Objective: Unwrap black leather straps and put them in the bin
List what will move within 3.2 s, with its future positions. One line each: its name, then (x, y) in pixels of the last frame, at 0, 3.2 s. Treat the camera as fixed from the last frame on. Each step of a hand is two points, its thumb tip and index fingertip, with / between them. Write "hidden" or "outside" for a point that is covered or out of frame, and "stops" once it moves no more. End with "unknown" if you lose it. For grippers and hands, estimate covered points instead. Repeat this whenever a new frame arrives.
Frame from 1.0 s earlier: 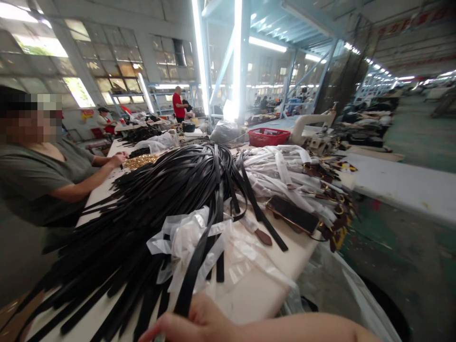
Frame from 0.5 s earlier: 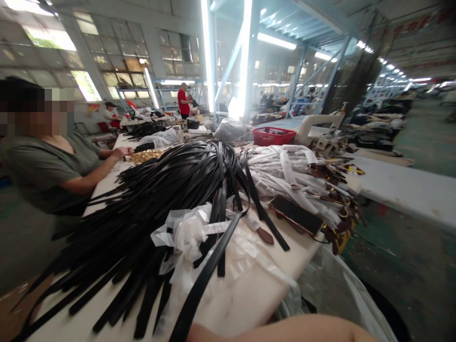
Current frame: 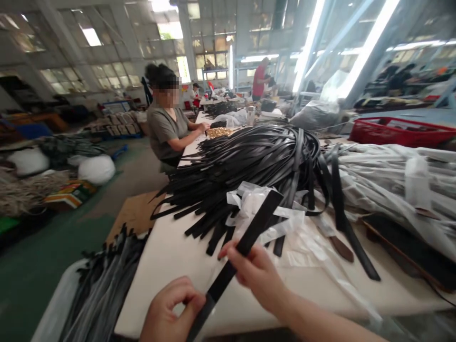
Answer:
left hand: (203, 289)/(196, 316) (234, 240)/(232, 221)
right hand: (227, 247)/(222, 259) (276, 271)/(267, 253)

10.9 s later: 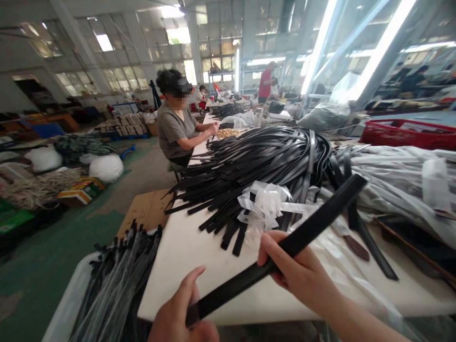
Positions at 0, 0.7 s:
black leather strap: (274, 259) (269, 271)

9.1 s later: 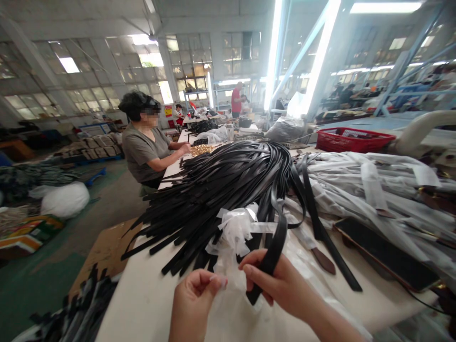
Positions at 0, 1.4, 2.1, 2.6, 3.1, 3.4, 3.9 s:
black leather strap: (280, 228) (269, 235) (245, 259) (244, 268) (229, 283) (213, 296) (163, 327)
clear plastic sleeve: (229, 294) (223, 299) outside outside outside outside outside
left hand: (224, 274)/(219, 284) (233, 289)/(217, 280) (221, 306)/(212, 283) unknown
right hand: (242, 266)/(241, 271) (230, 282)/(229, 283) (225, 286)/(217, 297) (207, 340)/(189, 336) (200, 323)/(185, 319) (200, 299)/(189, 304) (147, 331)/outside

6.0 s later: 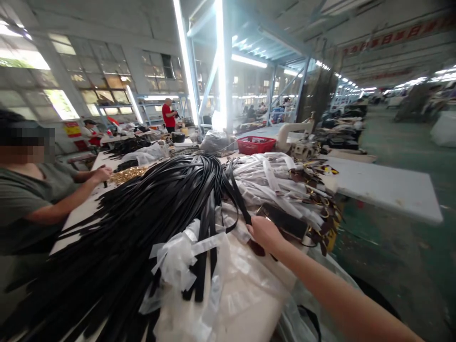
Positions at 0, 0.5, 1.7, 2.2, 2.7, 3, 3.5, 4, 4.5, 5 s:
black leather strap: (239, 198) (233, 215) (189, 235) (193, 256) (180, 271) (184, 282) (192, 292) (175, 310) (167, 279) (163, 283)
clear plastic sleeve: hidden hidden (172, 296) outside outside outside outside outside outside outside
right hand: (249, 227)/(251, 228) (234, 267)/(225, 268) (182, 265)/(176, 250) (179, 324)/(173, 333) outside (174, 334)/outside (168, 333)/outside outside (128, 337)/outside (134, 310)/(134, 337)

